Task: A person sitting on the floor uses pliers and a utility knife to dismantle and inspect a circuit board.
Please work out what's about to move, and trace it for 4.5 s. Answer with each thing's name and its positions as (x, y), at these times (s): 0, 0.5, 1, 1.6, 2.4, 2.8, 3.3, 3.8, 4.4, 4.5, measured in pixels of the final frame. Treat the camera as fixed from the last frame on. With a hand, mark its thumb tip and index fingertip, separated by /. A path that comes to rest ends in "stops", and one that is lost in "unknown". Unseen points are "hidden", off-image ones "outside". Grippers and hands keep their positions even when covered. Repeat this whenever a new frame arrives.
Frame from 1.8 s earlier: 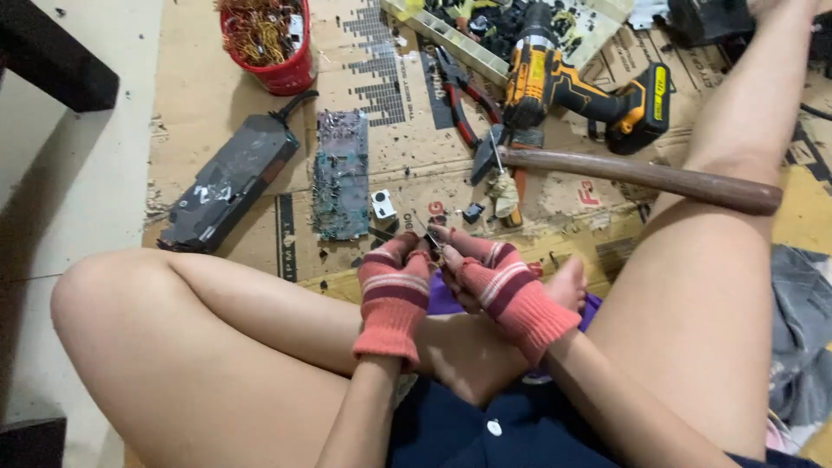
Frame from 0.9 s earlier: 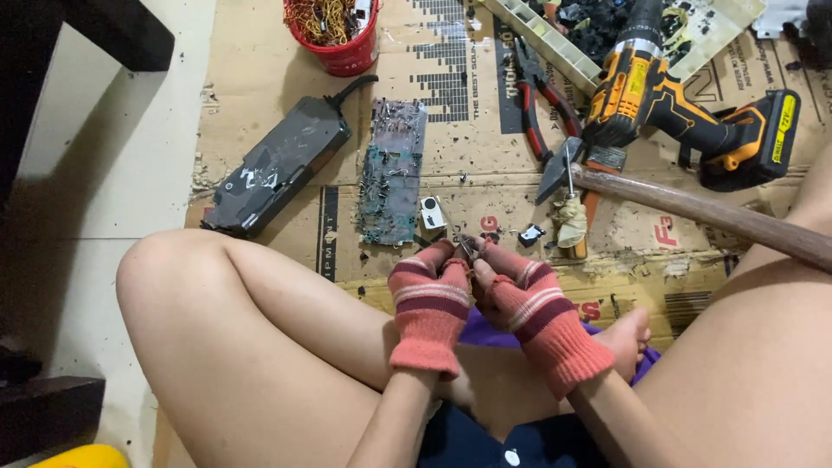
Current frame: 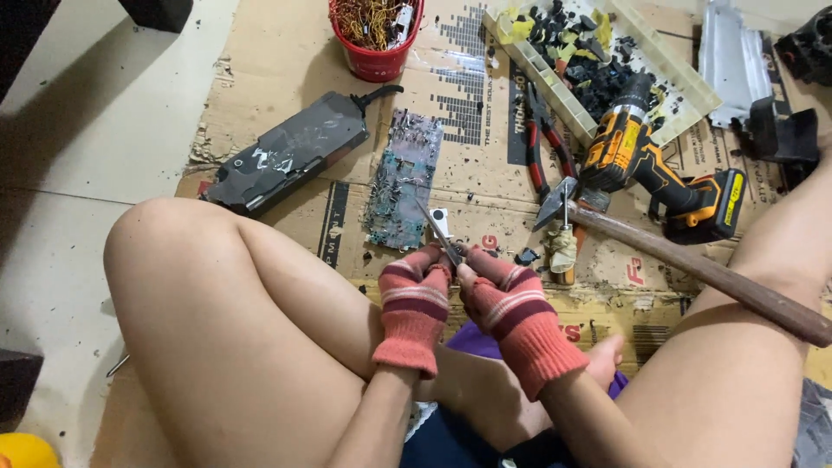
yellow-handled knife: (454, 256) (454, 254) (457, 253) (463, 265) (458, 258) (461, 253) (539, 188) (555, 260) (549, 246) (534, 249)
left hand: (455, 263)/(452, 250) (448, 255)/(442, 240) (453, 258)/(447, 250) (449, 254)/(444, 250) (453, 261)/(454, 250) (453, 258)/(453, 249) (421, 206)/(430, 209) (418, 49)/(389, 58) (408, 209)/(391, 196) (423, 211)/(373, 193)
right hand: (459, 271)/(461, 257) (462, 268)/(456, 254) (464, 265)/(463, 252) (468, 267)/(454, 241) (468, 264)/(465, 251) (470, 267)/(464, 249) (534, 192)/(536, 183) (530, 265)/(522, 259) (537, 265)/(547, 235) (544, 248)/(578, 211)

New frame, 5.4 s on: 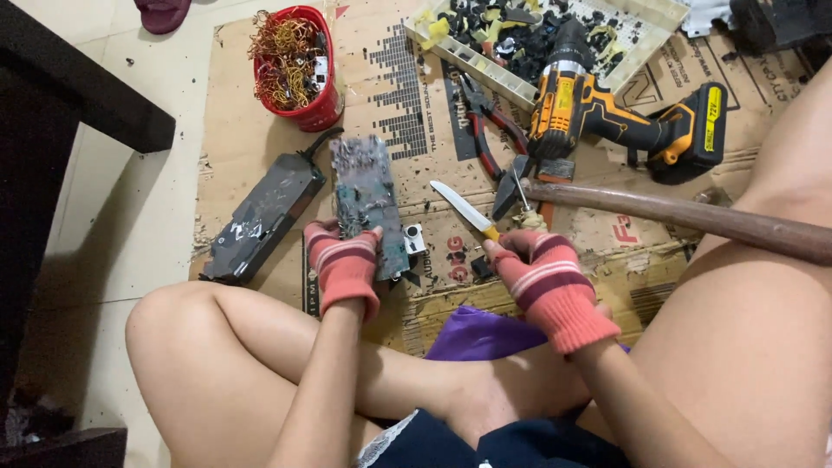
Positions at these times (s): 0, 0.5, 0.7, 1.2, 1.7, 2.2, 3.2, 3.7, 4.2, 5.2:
long green-grey circuit board: (368, 208) (458, 212) (465, 213) (453, 217) (454, 222) (463, 225) (455, 244) (450, 244) (443, 253) (454, 240)
left hand: (374, 230)/(334, 219) (436, 230)/(416, 218) (431, 217)/(418, 226) (414, 224)/(409, 221) (409, 229)/(416, 230) (413, 226)/(413, 226) (414, 239)/(421, 260) (404, 229)/(413, 248) (407, 242)/(415, 261) (420, 235)/(407, 245)
right hand: (488, 247)/(489, 248) (478, 247)/(479, 242) (480, 251)/(480, 247) (484, 254)/(486, 251) (483, 256)/(484, 258) (501, 252)/(500, 255) (500, 268)/(491, 273) (492, 265)/(482, 266) (486, 270)/(478, 263) (491, 259)/(483, 262)

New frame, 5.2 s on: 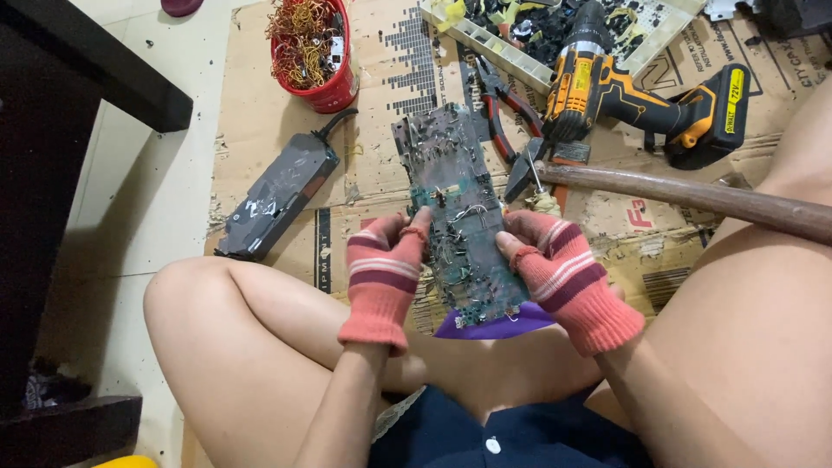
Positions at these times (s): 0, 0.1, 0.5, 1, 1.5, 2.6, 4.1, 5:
long green-grey circuit board: (459, 216) (459, 219) (460, 217) (463, 217) (461, 215) (510, 186) (483, 203) (457, 222)
left hand: (424, 210)/(412, 221) (425, 218)/(419, 228) (405, 214)/(416, 228) (398, 211)/(392, 192) (417, 217)/(419, 215) (470, 211)/(470, 204) (463, 244)/(460, 241) (412, 218)/(411, 216)
right hand: (495, 234)/(487, 237) (492, 236)/(485, 241) (502, 236)/(492, 236) (503, 235)/(492, 236) (501, 234)/(494, 236) (541, 204)/(541, 203) (521, 226)/(515, 223) (503, 244)/(494, 245)

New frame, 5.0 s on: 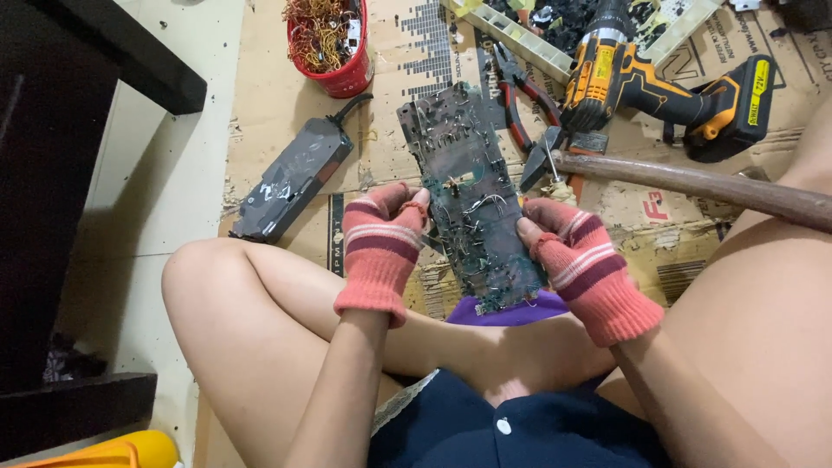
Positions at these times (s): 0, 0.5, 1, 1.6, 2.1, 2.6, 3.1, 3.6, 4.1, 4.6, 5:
long green-grey circuit board: (471, 199) (468, 197) (483, 176) (420, 206) (406, 232) (416, 238) (414, 258) (413, 245) (433, 252) (425, 256) (368, 270)
red and black pliers: (520, 92) (520, 92) (520, 92) (520, 92) (520, 92) (520, 92) (511, 84) (517, 64) (494, 40) (573, 175) (496, 263)
left hand: (426, 194)/(424, 193) (431, 193)/(423, 191) (398, 188)/(412, 186) (350, 173)/(350, 171) (362, 181)/(385, 163) (410, 194)/(423, 170) (404, 209)/(421, 219) (401, 203)/(404, 199) (429, 224)/(434, 208) (442, 246)/(460, 216) (419, 247)/(420, 247)
right hand: (517, 221)/(506, 223) (518, 223)/(508, 223) (548, 211)/(538, 213) (487, 216)/(484, 219) (409, 256)/(402, 262) (434, 252)/(433, 238) (509, 157)/(518, 143) (513, 91)/(538, 83) (518, 105)/(525, 108) (580, 228)/(594, 245) (487, 299)/(481, 288)

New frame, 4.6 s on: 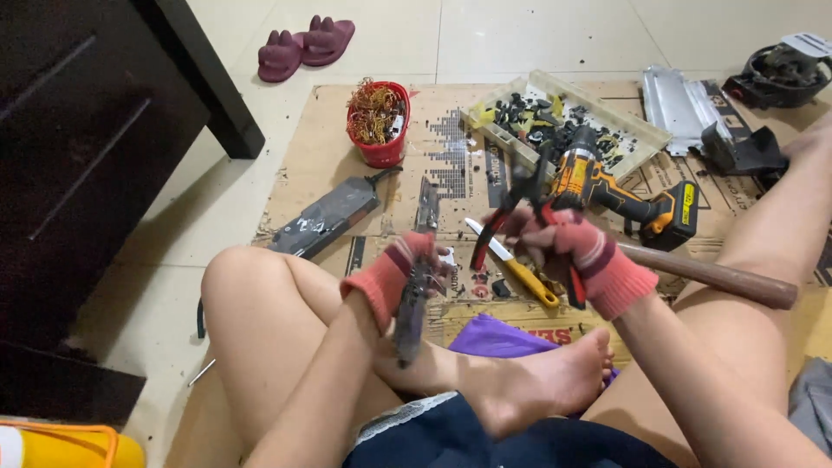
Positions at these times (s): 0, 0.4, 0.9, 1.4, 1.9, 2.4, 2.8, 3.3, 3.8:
long green-grey circuit board: (419, 273) (367, 287) (413, 239) (430, 269) (462, 215) (456, 227) (459, 247) (471, 202) (457, 245)
red and black pliers: (529, 211) (474, 276) (489, 276) (516, 263) (525, 248) (518, 247) (533, 248) (522, 241) (535, 245)
left hand: (435, 262)/(448, 249) (412, 271)/(412, 276) (424, 272)/(406, 263) (451, 293)/(461, 245) (457, 239)/(459, 241) (472, 256)/(452, 227) (503, 246)/(468, 206) (483, 224)/(456, 186) (488, 249)/(482, 203)
right hand: (533, 245)/(542, 256) (466, 301)/(461, 297) (479, 292)/(484, 286) (532, 306)/(512, 293) (524, 281)/(522, 276) (525, 282)/(512, 263) (538, 281)/(535, 273) (527, 276)/(524, 271) (552, 271)/(542, 264)

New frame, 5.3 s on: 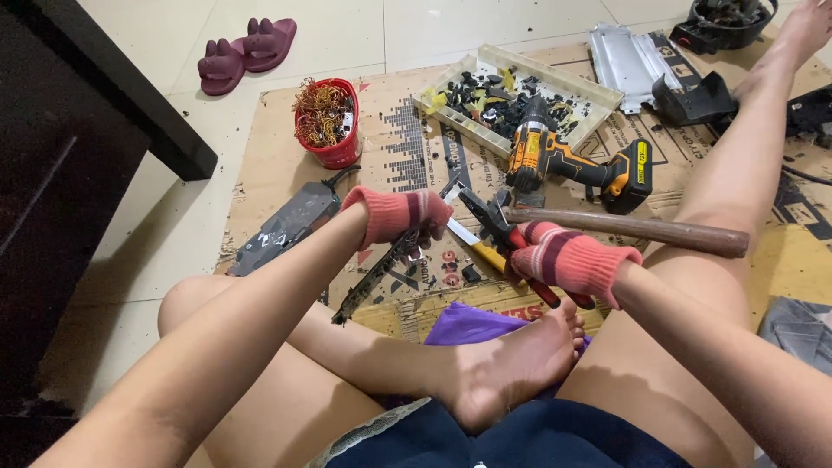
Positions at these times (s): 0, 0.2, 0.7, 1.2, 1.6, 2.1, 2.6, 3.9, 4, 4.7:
long green-grey circuit board: (391, 257) (393, 260) (387, 263) (390, 270) (412, 233) (440, 202) (414, 270) (403, 268) stops
red and black pliers: (507, 237) (502, 240) (495, 245) (494, 242) (504, 238) (490, 244) (522, 243) (480, 249) (478, 248) (495, 244)
left hand: (449, 232)/(441, 235) (448, 233)/(440, 235) (431, 240)/(420, 245) (423, 244)/(427, 255) (449, 237)/(455, 205) (451, 225)/(424, 192) (448, 267)/(463, 224) (453, 256)/(448, 252) (453, 258)/(445, 252) (448, 267)/(448, 222)
right hand: (529, 264)/(520, 270) (538, 275)/(512, 282) (516, 280)/(502, 285) (510, 271)/(490, 264) (511, 275)/(505, 273) (492, 279)/(492, 277) (548, 272)/(525, 265) (489, 282)/(478, 275) (487, 286)/(474, 269) (505, 267)/(493, 244)

